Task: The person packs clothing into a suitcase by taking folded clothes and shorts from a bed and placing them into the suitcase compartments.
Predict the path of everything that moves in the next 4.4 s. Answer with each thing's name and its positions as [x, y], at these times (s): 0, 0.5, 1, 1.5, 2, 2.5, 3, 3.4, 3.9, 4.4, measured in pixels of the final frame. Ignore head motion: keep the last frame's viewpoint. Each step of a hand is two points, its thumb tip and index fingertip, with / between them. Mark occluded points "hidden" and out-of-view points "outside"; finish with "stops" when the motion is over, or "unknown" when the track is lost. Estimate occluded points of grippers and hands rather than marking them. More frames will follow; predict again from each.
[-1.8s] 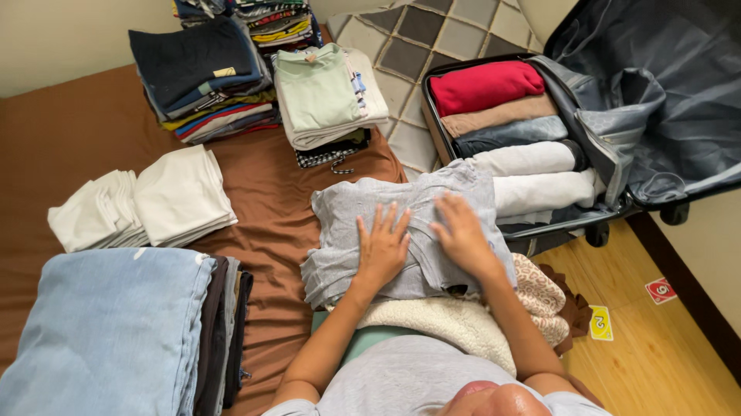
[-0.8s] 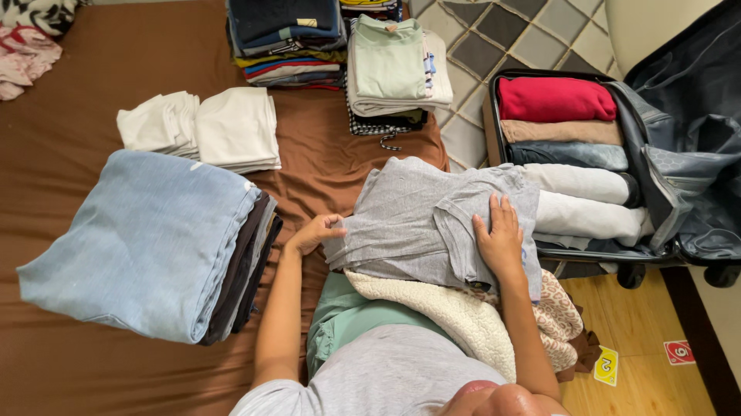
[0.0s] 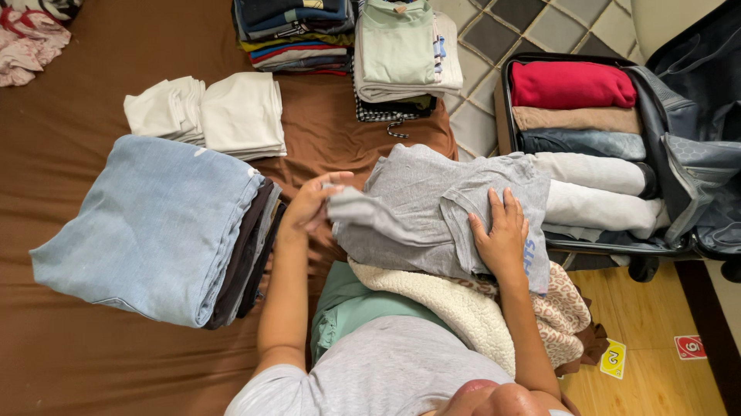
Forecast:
left hand: [343, 187]/[352, 173] [370, 190]/[362, 179] [357, 240]/[355, 230] [352, 238]/[357, 220] [348, 230]/[360, 206] [357, 238]/[352, 198] [348, 248]/[351, 224] [329, 252]/[340, 207] [352, 206]/[358, 183] [383, 207]/[395, 207]

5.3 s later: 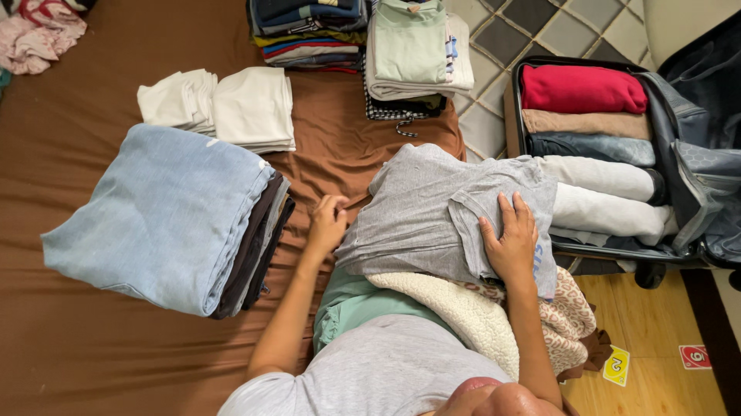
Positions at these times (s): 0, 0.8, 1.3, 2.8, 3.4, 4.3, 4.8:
gray t-shirt: [447, 217] [458, 223] [458, 219] [465, 209] [457, 211] [474, 216] [470, 218]
left hand: [343, 210]/[346, 200] [387, 181]/[396, 175] [439, 205]/[458, 182] [432, 203]/[443, 170] [417, 213]/[422, 164] [421, 239]/[439, 194] [409, 206]/[406, 187]
right hand: [481, 221]/[501, 196] [544, 239]/[556, 220] [546, 249]/[552, 223] [502, 204]/[510, 180] [496, 223]/[514, 189] [511, 263]/[531, 217] [502, 241]/[517, 204]

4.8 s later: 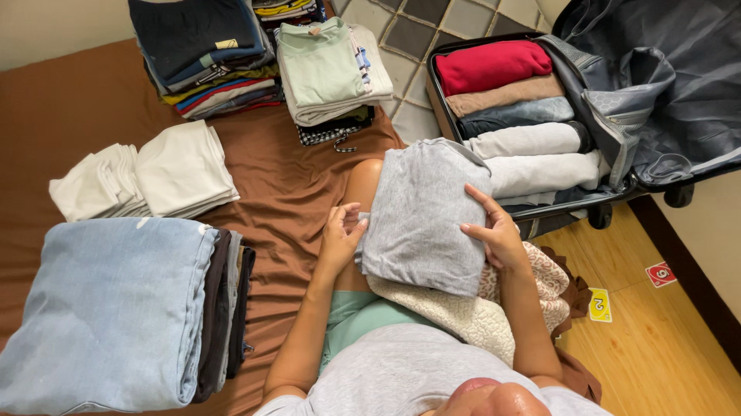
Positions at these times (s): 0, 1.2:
gray t-shirt: [426, 216] [367, 217]
left hand: [366, 221]/[358, 204] [329, 241]/[331, 216]
right hand: [461, 230]/[465, 191] [392, 165]/[393, 147]

